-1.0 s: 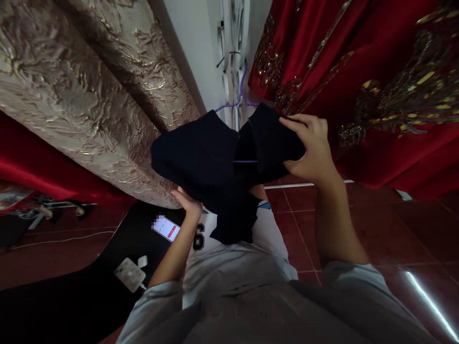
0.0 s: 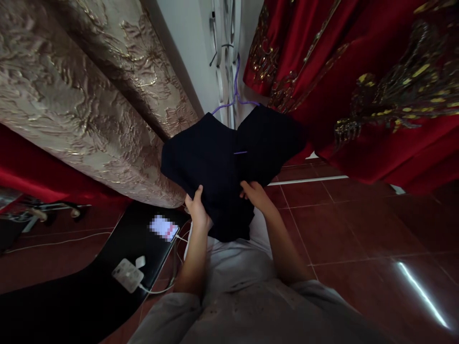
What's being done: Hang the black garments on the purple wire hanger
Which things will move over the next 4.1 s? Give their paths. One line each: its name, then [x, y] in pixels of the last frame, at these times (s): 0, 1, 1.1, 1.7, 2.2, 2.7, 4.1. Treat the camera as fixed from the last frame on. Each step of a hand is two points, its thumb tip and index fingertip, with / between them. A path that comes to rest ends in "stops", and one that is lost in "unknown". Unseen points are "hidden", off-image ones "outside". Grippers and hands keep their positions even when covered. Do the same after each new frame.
left hand: [201, 185]/[196, 181] [232, 183]/[233, 171] [233, 184]/[236, 175] [232, 187]/[234, 180] [236, 187]/[219, 171] [236, 185]/[210, 169] [236, 193]/[234, 181]
right hand: [240, 182]/[242, 194] [233, 191]/[232, 194] [233, 188]/[231, 189] [237, 182]/[238, 187] [237, 186]/[235, 190] [236, 185]/[234, 187] [250, 134]/[247, 143]

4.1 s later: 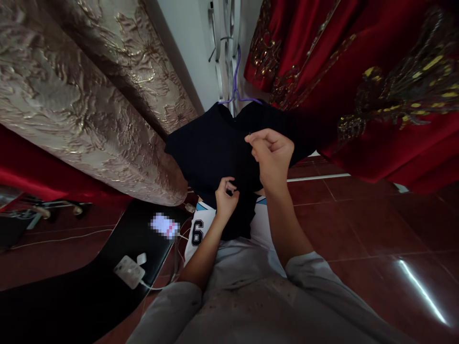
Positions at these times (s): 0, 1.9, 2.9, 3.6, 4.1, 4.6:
black garment: [229, 158] [242, 172] [240, 194] [230, 191] [229, 184] [227, 184]
left hand: [236, 191]/[234, 180] [195, 160]/[196, 165] [222, 185]/[216, 180] [206, 203]/[203, 200] [180, 171]/[177, 176] [190, 158]/[189, 161]
right hand: [249, 131]/[247, 141] [245, 168]/[244, 172] [258, 167]/[258, 165] [248, 145]/[247, 153] [258, 146]/[265, 158] [255, 149]/[263, 160]

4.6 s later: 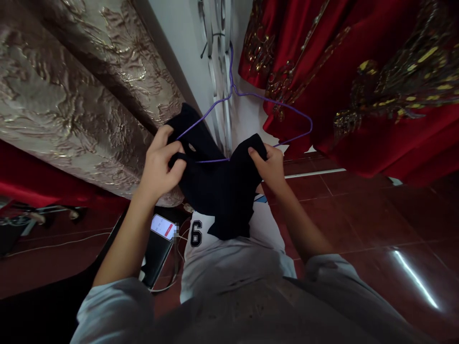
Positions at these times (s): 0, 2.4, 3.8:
black garment: [224, 184] [243, 154] [257, 154]
purple wire hanger: [233, 96] [233, 96] [248, 40]
left hand: [184, 159]/[183, 162] [186, 106]/[181, 114] [215, 127]/[216, 106]

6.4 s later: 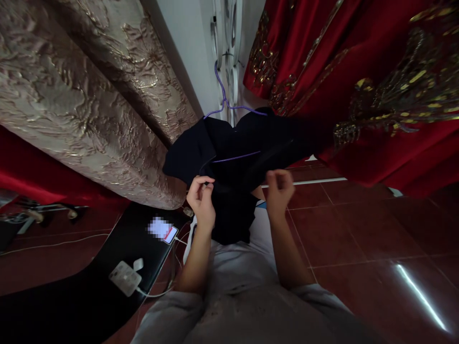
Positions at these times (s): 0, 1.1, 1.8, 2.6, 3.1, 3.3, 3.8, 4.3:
black garment: [233, 167] [237, 163] [229, 165] [222, 165] [227, 170] [226, 158] [243, 163] [246, 167]
left hand: [209, 184]/[213, 183] [228, 194]/[216, 184] [228, 194]/[226, 197] [228, 184]/[225, 177] [208, 136]/[203, 137] [155, 143]/[164, 147] [211, 176]/[212, 177] [218, 190]/[221, 190]
right hand: [269, 171]/[269, 175] [234, 182]/[235, 191] [223, 192]/[228, 204] [229, 139]/[228, 153] [231, 152]/[234, 163] [222, 168]/[226, 178] [262, 170]/[260, 177] [244, 178]/[245, 186]

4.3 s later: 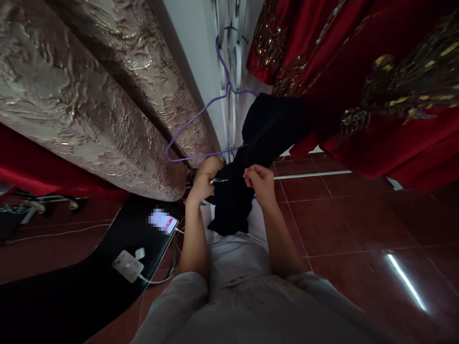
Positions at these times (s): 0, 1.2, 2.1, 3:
black garment: [247, 158] [232, 195] [225, 186] [225, 181]
left hand: [218, 182]/[221, 182] [227, 168]/[235, 179] [182, 189]/[188, 186] [169, 144]/[160, 150]
right hand: [245, 170]/[246, 178] [233, 178]/[231, 177] [235, 151]/[224, 144] [246, 150]/[243, 151]

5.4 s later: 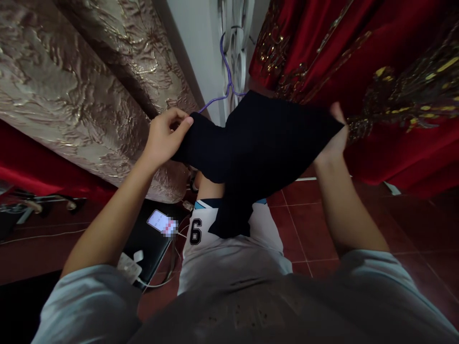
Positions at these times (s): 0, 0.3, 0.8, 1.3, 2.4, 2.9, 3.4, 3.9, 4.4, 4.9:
black garment: [244, 153] [245, 143] [215, 202] [213, 174] [229, 161] [234, 157] stops
purple wire hanger: [231, 94] [200, 88] [175, 149] [236, 116] [242, 94] stops
left hand: [192, 119]/[191, 122] [193, 106]/[193, 110] [192, 136]/[186, 152] [185, 147]/[191, 146] [202, 178]/[196, 174] [232, 189]/[232, 186] [235, 185]/[235, 184] [234, 187]/[234, 188] [235, 186]/[238, 184] [236, 183]/[238, 184]
right hand: [340, 92]/[298, 99] [311, 97]/[285, 99] [237, 173]/[236, 129] [263, 156]/[275, 124] [235, 175]/[237, 181] [235, 180]/[242, 195] [238, 184]/[236, 188] [247, 173]/[243, 178] [236, 185]/[239, 187] [243, 161]/[242, 168]

